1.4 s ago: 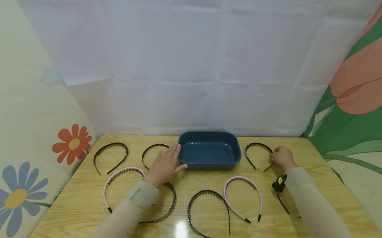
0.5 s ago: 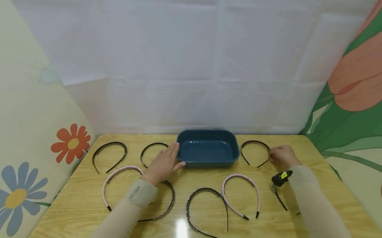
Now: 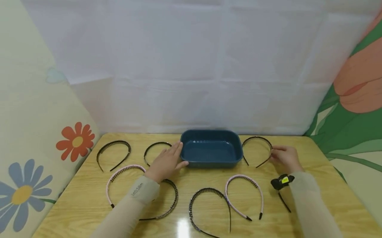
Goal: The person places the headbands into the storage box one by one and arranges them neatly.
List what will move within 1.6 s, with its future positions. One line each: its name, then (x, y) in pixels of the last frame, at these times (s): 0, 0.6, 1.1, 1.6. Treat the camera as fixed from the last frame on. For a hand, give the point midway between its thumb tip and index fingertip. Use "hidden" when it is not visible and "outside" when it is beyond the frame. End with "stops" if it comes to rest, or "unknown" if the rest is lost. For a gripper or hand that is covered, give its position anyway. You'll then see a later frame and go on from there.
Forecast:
thin black toothed headband: (257, 150) (262, 140) (251, 134) (232, 131)
right hand: (258, 148) (264, 140) (254, 135) (235, 134)

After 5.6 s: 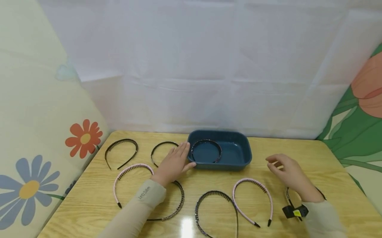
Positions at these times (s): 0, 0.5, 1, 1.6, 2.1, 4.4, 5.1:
black beaded headband: (307, 200) (307, 200) (307, 200) (307, 200) (309, 199) hidden (294, 177)
right hand: (253, 161) (270, 172) (281, 177) (288, 184) (294, 184) unknown

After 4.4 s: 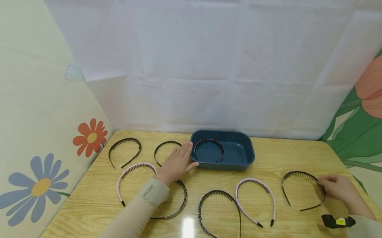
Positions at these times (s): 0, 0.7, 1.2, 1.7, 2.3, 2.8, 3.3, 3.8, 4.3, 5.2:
black beaded headband: hidden (297, 177) (284, 166) (283, 153) (273, 142) (258, 137) (243, 137) (231, 140) (227, 145) (229, 151)

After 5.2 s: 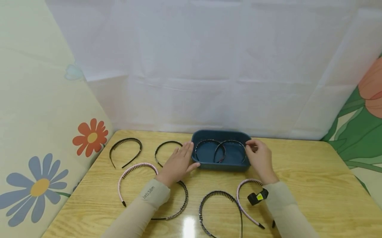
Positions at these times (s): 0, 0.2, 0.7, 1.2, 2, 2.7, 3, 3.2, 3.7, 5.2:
pink toothed headband: (257, 201) (257, 201) (257, 201) (257, 201) (257, 201) (256, 200) (257, 199) (257, 198) (255, 197) (250, 177)
right hand: (233, 144) (235, 146) (241, 156) (244, 169) (246, 181) (249, 184) (249, 182) (249, 180) (249, 179) (252, 165)

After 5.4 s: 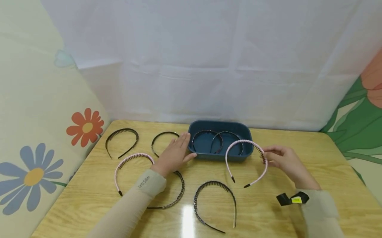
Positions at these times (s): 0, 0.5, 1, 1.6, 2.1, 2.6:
pink toothed headband: (247, 162) (240, 147) (236, 135) (232, 135) (231, 138) hidden
right hand: (249, 151) (244, 140) (240, 132) (235, 132) (234, 133) unknown

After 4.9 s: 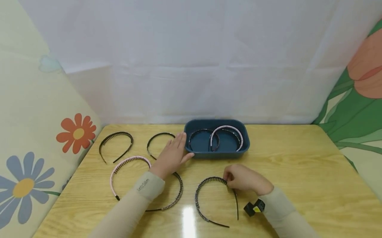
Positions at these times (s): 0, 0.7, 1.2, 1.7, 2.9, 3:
black rhinestone toothed headband: (217, 200) (221, 196) (220, 190) (216, 180) (220, 143) hidden
right hand: (215, 181) (216, 177) (216, 171) (216, 165) (226, 141) unknown

